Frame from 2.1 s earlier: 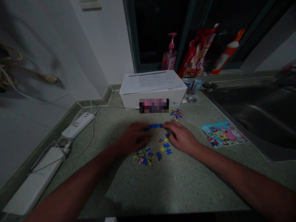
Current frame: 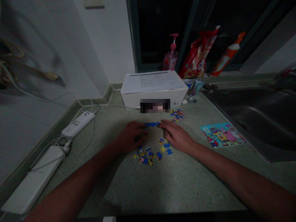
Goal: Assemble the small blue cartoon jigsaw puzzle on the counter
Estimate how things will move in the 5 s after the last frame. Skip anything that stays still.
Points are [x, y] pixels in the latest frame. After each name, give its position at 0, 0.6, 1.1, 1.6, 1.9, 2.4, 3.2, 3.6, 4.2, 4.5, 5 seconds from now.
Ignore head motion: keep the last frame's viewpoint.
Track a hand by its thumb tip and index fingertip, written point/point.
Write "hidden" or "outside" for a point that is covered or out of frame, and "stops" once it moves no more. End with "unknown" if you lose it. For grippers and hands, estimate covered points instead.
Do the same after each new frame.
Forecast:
left hand: [143, 138]/[147, 135] [143, 137]/[147, 134] [142, 137]/[147, 135] [143, 137]/[147, 134] [141, 135]/[146, 131] [134, 124]/[136, 123] stops
right hand: [167, 132]/[157, 127] [166, 132]/[157, 128] [166, 132]/[157, 127] [166, 132]/[157, 128] [167, 132]/[158, 127] [172, 131]/[167, 131] [170, 136]/[168, 136] [172, 135]/[167, 135] [170, 136]/[165, 137] [168, 136]/[163, 137] [168, 138]/[165, 140]

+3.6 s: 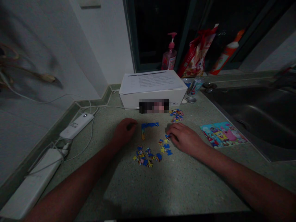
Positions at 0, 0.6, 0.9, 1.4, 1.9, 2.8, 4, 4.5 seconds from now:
blue jigsaw piece: [159, 156] [159, 156] [159, 156] [159, 156] [159, 156] [158, 155] [157, 154] [157, 149]
right hand: [172, 135]/[167, 136] [170, 136]/[165, 137] [168, 136]/[163, 137] [167, 138]/[164, 140] [164, 146]/[160, 146] [161, 155]/[155, 154] [160, 157]/[157, 154] [160, 150]/[156, 149]

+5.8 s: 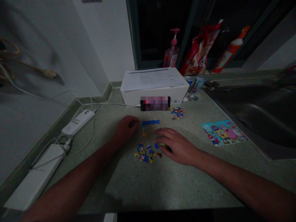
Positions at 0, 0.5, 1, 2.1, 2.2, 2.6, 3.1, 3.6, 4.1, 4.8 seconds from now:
blue jigsaw piece: [157, 146] [156, 147] [156, 147] [156, 146] [156, 146] [157, 146] [160, 131] [160, 121] stops
right hand: [161, 146]/[156, 145] [160, 146]/[155, 146] [160, 145]/[155, 143] [158, 148]/[155, 145] [158, 147]/[155, 145] [159, 147]/[156, 146] [163, 131]/[162, 132] [163, 121]/[160, 120] stops

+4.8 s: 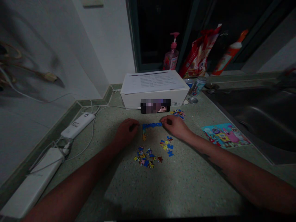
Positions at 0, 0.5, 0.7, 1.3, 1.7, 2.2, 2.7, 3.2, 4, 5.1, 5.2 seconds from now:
left hand: [135, 127]/[139, 126] [136, 127]/[139, 126] [136, 127]/[139, 126] [136, 127]/[139, 126] [136, 127]/[139, 126] [143, 131]/[146, 127] [148, 138]/[152, 131] [148, 138]/[151, 131] [152, 138]/[155, 130] [159, 136]/[161, 128] [159, 136]/[161, 127]

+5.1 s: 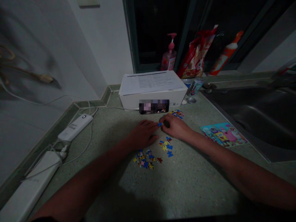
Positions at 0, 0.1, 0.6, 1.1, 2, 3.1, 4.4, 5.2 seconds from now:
blue jigsaw piece: [160, 125] [160, 125] [161, 125] [160, 124] [159, 124] [166, 128] [168, 132] [168, 134]
left hand: [158, 137]/[161, 128] [158, 137]/[160, 128] [158, 136]/[160, 126] [159, 137]/[161, 127] [156, 135]/[159, 129] [146, 123]/[149, 121] [143, 168]/[147, 169] [143, 165]/[148, 167]
right hand: [163, 126]/[159, 124] [163, 126]/[160, 124] [163, 126]/[160, 124] [163, 125]/[160, 124] [162, 126]/[159, 123] [168, 129]/[165, 127] [171, 134]/[167, 131] [170, 135]/[167, 133]

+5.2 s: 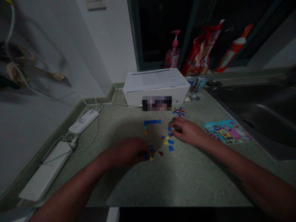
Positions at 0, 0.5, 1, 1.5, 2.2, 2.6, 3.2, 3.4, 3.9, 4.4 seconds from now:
blue jigsaw piece: hidden hidden [152, 146] [153, 147] [164, 121] stops
left hand: [144, 157]/[150, 159] [145, 157]/[145, 158] [150, 146]/[150, 144] [153, 148]/[150, 145] [143, 132]/[147, 127] [148, 135]/[150, 128] [148, 136]/[150, 128] [148, 136]/[150, 129] [147, 136]/[150, 129] [146, 135]/[149, 126]
right hand: [172, 131]/[169, 129] [171, 133]/[168, 133] [161, 143]/[156, 140] [157, 149]/[154, 144] [166, 122]/[164, 120] [165, 120]/[163, 118] [165, 121]/[163, 120] [165, 121]/[163, 119] [166, 121]/[162, 120] [169, 122]/[166, 122]

